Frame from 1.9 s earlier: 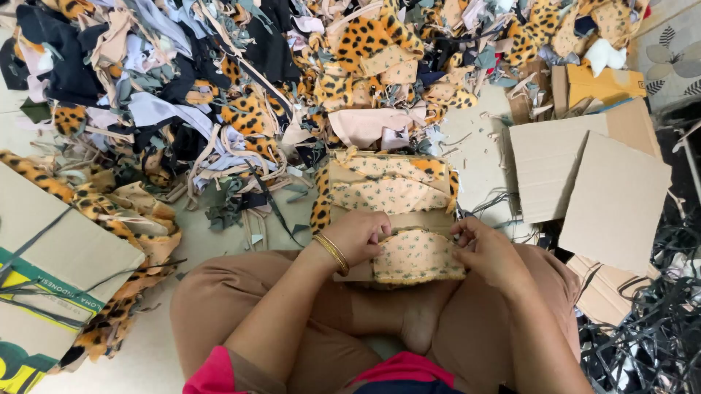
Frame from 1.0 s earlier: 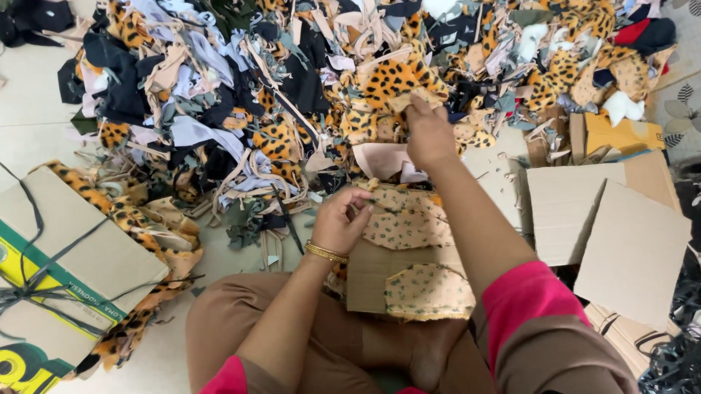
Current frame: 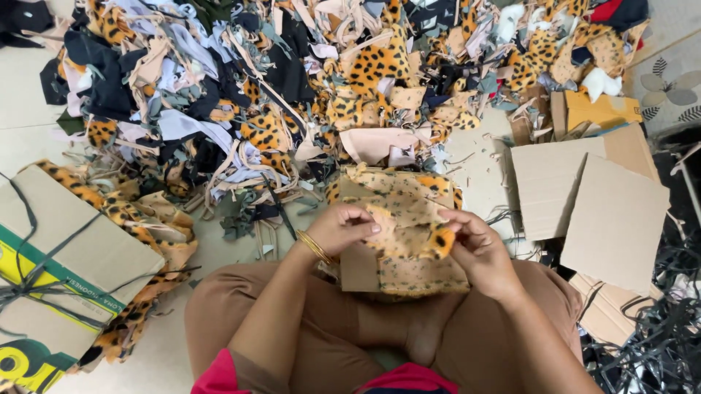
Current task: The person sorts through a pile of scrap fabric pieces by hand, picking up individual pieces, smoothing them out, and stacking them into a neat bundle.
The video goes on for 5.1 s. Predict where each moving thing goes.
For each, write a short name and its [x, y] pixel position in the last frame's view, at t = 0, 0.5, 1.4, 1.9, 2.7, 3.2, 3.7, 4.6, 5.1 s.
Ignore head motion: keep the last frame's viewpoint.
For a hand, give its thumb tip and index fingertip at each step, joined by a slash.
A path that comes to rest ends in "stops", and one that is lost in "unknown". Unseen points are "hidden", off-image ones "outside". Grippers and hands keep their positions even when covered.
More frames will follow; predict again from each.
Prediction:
narrow leopard-print fabric piece: [410, 235] [431, 237] [421, 231] [416, 250] stops
large leopard-print fabric piece: [356, 109] [356, 109] [356, 109] [356, 109] [371, 81] [389, 202] [367, 245] [362, 242] [361, 245]
left hand: [378, 230]/[375, 231] [388, 240]/[397, 221] [377, 237]/[378, 229] [367, 206]/[366, 200] [347, 184]/[345, 178] [365, 222]/[353, 160] [347, 230]/[349, 202] [330, 231]/[323, 198] [335, 205]/[325, 186]
right hand: [448, 245]/[441, 217] [456, 236]/[461, 224] [463, 227]/[468, 215] [414, 164]/[413, 155] [419, 72]/[415, 57] [433, 187]/[429, 169] [382, 248]/[392, 215] [351, 287]/[365, 243] [373, 277]/[373, 259]

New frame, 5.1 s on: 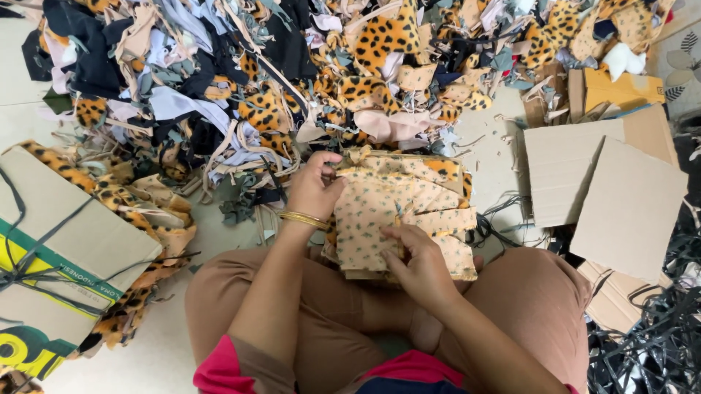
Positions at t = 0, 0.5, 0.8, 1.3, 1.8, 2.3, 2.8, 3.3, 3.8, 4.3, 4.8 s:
small folded leopard-print fabric piece: [364, 92] [364, 92] [364, 92] [364, 92] [364, 92] [366, 81] [457, 170] [451, 201] [456, 200] [453, 196] [453, 194]
left hand: [347, 179]/[337, 159] [348, 184]/[343, 164] [350, 184]/[339, 165] [360, 192]/[337, 161] [358, 177]/[329, 151] [350, 164]/[328, 145] [359, 171]/[341, 149] [363, 188]/[347, 160] [359, 189]/[343, 157] stops
right hand: [386, 254]/[387, 236] [380, 256]/[395, 206] [386, 259]/[400, 202] [394, 239]/[399, 205] [411, 167]/[412, 156] [391, 88]/[387, 73] [497, 160]/[502, 161] [468, 217]/[462, 205] [466, 208]/[471, 191] [462, 202]/[463, 181] [475, 181]/[496, 163]

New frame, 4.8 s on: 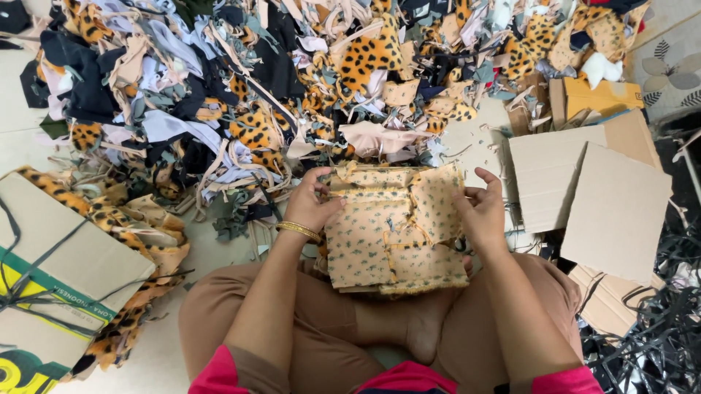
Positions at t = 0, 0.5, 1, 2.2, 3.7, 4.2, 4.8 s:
small folded leopard-print fabric piece: [437, 204] [434, 205] [435, 206] [433, 200] [433, 200] [414, 206] [414, 206]
bunch of pink and leopard scraps: [380, 138] [380, 138] [380, 138] [380, 138] [380, 138] [380, 138] [384, 117]
left hand: [345, 202]/[329, 171] [345, 202]/[329, 172] [346, 203]/[330, 173] [344, 204]/[329, 174] [346, 205]/[330, 173] [345, 189]/[320, 166] [338, 179]/[320, 160]
right hand: [459, 190]/[478, 172] [444, 205]/[441, 188] [446, 210]/[439, 190] [433, 241]/[434, 230] [383, 233]/[398, 186] [397, 155]/[397, 144] [398, 117]/[392, 108]

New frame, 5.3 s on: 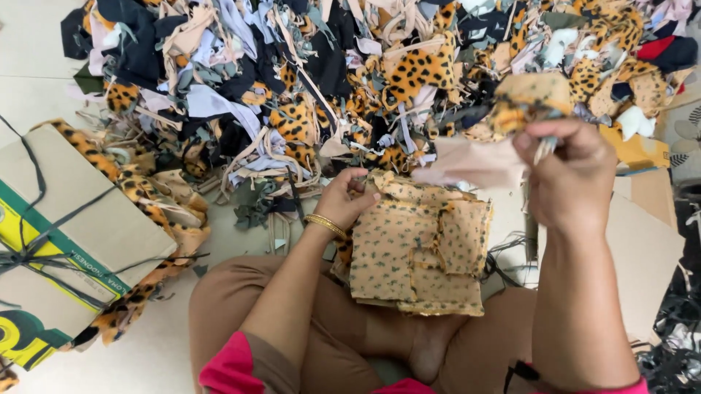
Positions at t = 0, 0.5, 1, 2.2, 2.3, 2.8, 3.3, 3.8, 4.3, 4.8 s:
bunch of pink and leopard scraps: [504, 131] [415, 265] [399, 268] [412, 269] stops
bunch of lavender, green and leopard scraps: hidden hidden hidden [405, 150] [410, 143] [417, 114] [401, 139] [528, 103] [528, 263] [456, 241]
right hand: [524, 138]/[532, 129] [435, 285]/[431, 271] [404, 307]/[393, 236] [410, 152]/[418, 141] [422, 138]/[423, 136] [436, 119]/[437, 111] [407, 146]/[406, 126] [562, 111]/[578, 89] [590, 287]/[588, 245] [467, 270]/[463, 219]

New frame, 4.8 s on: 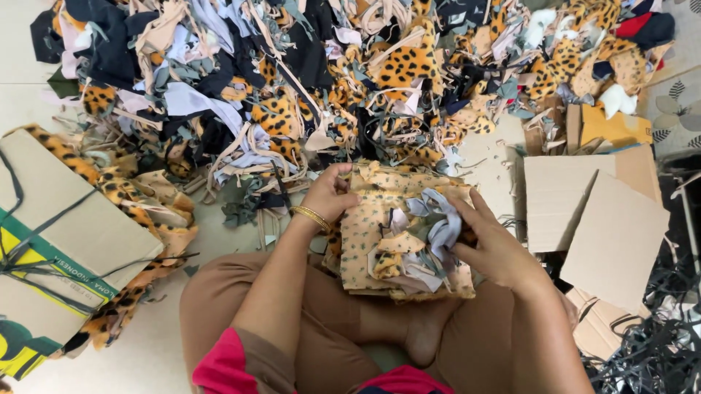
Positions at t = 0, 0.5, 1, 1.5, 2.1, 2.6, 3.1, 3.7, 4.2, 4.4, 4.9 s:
bunch of lavender, green and leopard scraps: [440, 223] [431, 209] [425, 230] stops
tangle of thin strips and leopard scraps: hidden hidden hidden [409, 140] [459, 192] [544, 229] [419, 264] [389, 247] [374, 229] [358, 243] [358, 243]
left hand: [360, 199]/[351, 168] [360, 198]/[352, 168] [365, 186]/[350, 167] [352, 173]/[325, 150] [441, 214]/[418, 119] [397, 170]/[390, 165] [293, 91]/[291, 90] [366, 249]/[382, 215] [368, 237]/[364, 202] [315, 172]/[311, 149] [312, 127]/[312, 98]
right hand: [453, 251]/[446, 202] [414, 233]/[421, 204] [419, 161]/[414, 154] [402, 142]/[404, 133] [476, 185]/[471, 166] [560, 220]/[565, 197] [430, 266]/[431, 251] [415, 251]/[409, 225] [383, 239]/[381, 204] [381, 194]/[377, 175] [323, 125]/[316, 91]

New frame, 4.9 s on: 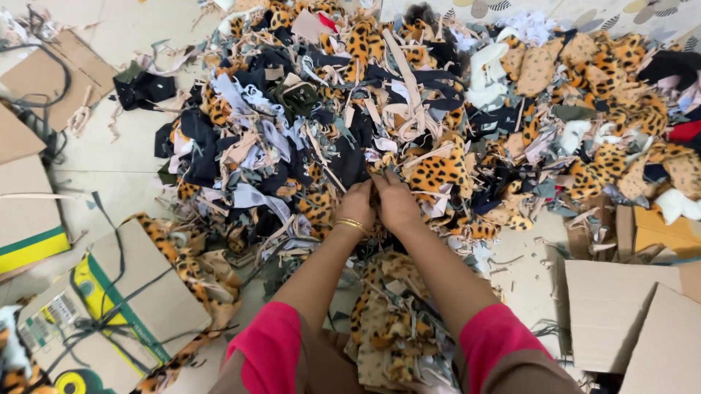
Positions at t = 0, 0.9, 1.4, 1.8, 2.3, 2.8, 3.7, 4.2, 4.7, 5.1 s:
handful of leopard-print and grey scraps: [378, 175] [375, 179] [408, 133] [448, 247] [415, 329] [422, 322] [435, 318] [449, 329] [434, 325] [439, 337]
left hand: [370, 202]/[371, 178] [361, 191]/[364, 179] [397, 150]/[398, 129] [439, 264]/[440, 231] [414, 351]/[394, 312] [398, 332]/[385, 297] [452, 353]/[413, 295] [451, 351]/[414, 294] [434, 349]/[425, 308] [431, 333]/[414, 291]
right hand: [378, 203]/[373, 175] [383, 193]/[376, 179] [412, 143]/[412, 112] [456, 251]/[455, 232] [436, 326]/[433, 312] [446, 317]/[454, 295] [463, 317]/[460, 304] [487, 326]/[498, 298] [442, 345]/[442, 309] [465, 329]/[463, 309]

